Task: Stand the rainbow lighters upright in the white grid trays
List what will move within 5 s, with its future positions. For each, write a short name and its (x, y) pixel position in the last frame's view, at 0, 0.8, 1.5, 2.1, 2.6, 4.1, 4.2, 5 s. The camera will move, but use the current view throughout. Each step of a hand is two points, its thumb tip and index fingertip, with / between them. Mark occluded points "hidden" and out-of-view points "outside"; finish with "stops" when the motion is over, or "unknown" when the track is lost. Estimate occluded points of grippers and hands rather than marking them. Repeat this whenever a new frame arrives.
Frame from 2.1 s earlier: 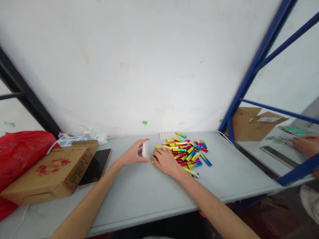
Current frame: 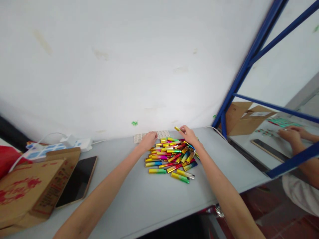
white grid tray: (162, 135) (127, 176) (144, 168) (150, 167) (147, 169) stops
green and gold lighter: (178, 129) (172, 137) (171, 139) (166, 137) (154, 153) (138, 160) (135, 160) (135, 160)
left hand: (156, 138)/(158, 139) (116, 188)/(117, 190) (135, 178)/(134, 181) (142, 175)/(144, 160) (142, 184)/(142, 162) (143, 182)/(140, 167) (142, 181)/(140, 166) (141, 180)/(137, 166)
right hand: (179, 131)/(179, 130) (171, 134)/(176, 140) (170, 136)/(176, 142) (163, 135)/(165, 140) (149, 150)/(154, 160) (137, 163)/(141, 158) (147, 157)/(149, 154) (188, 157)/(186, 154)

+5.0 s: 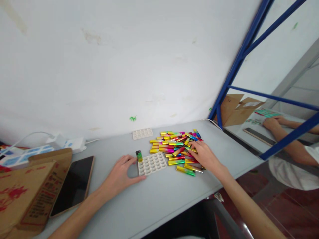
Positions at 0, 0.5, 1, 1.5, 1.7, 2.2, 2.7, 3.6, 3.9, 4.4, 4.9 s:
green and gold lighter: (192, 149) (194, 140) (161, 136) (155, 147) (148, 147) (144, 157) (138, 158) stops
red and gold lighter: hidden hidden hidden hidden hidden hidden hidden (166, 138) (161, 139) (159, 147) (154, 150)
right hand: (189, 149)/(187, 146) (193, 145)/(191, 139) (156, 134)/(160, 142) (148, 145)/(153, 152) (144, 149)/(148, 154) (140, 156)/(149, 161) (144, 156)/(149, 160) (165, 140)/(166, 140) (164, 132)/(164, 134) (150, 144)/(159, 154) (147, 149)/(152, 155)

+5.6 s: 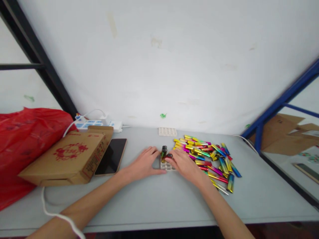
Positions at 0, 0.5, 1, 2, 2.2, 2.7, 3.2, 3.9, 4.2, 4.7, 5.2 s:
silver and gold lighter: hidden hidden (177, 139) (183, 144) (183, 142) (183, 146) (183, 147) (181, 146) (175, 156) (166, 160) (164, 159)
right hand: (166, 159)/(168, 160) (178, 150)/(179, 153) (178, 141)/(176, 138) (182, 141)/(180, 139) (181, 139)/(178, 142) (178, 144)/(183, 153) (177, 144)/(182, 153) (175, 143)/(179, 151) (170, 152)/(174, 158) (163, 161)/(169, 164) (159, 165)/(167, 165)

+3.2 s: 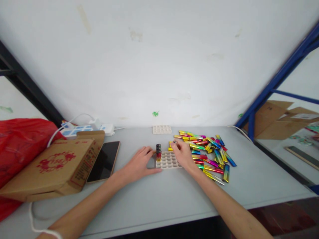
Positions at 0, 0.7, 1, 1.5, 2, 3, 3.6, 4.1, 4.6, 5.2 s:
silver and gold lighter: (176, 143) (174, 143) (168, 154) (160, 159) (159, 158) stops
blue and gold lighter: (220, 140) (220, 140) (220, 140) (220, 140) (220, 140) (213, 126) (186, 132) (180, 138) (163, 159) (158, 163)
right hand: (171, 142)/(176, 150) (168, 141)/(172, 148) (163, 150)/(168, 156) (157, 160)/(164, 162) (154, 164)/(162, 163) (210, 125)/(211, 124) (179, 128)/(181, 138) (175, 136)/(175, 144) (159, 160)/(166, 163) (164, 157)/(172, 161)

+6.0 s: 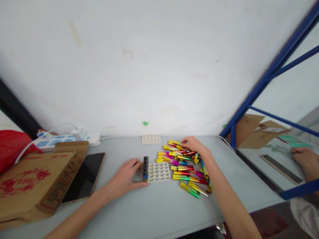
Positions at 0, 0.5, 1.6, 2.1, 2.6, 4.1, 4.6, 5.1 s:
green and gold lighter: (183, 143) (176, 142) (165, 152) (157, 163) (152, 161) stops
silver and gold lighter: hidden hidden hidden hidden hidden hidden (167, 154) (157, 162)
right hand: (181, 145)/(181, 146) (177, 135)/(176, 140) (160, 151)/(163, 159) (154, 163)/(160, 166) (151, 166)/(153, 165) unknown

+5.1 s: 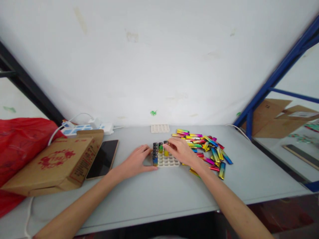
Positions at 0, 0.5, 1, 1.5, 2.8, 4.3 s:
silver and gold lighter: hidden hidden hidden (194, 137) (175, 142) (160, 155)
right hand: (163, 144)/(169, 151) (160, 152)/(165, 153) (189, 134)/(187, 134) (192, 138)/(192, 139) (169, 139)/(177, 148) (178, 136)/(177, 139)

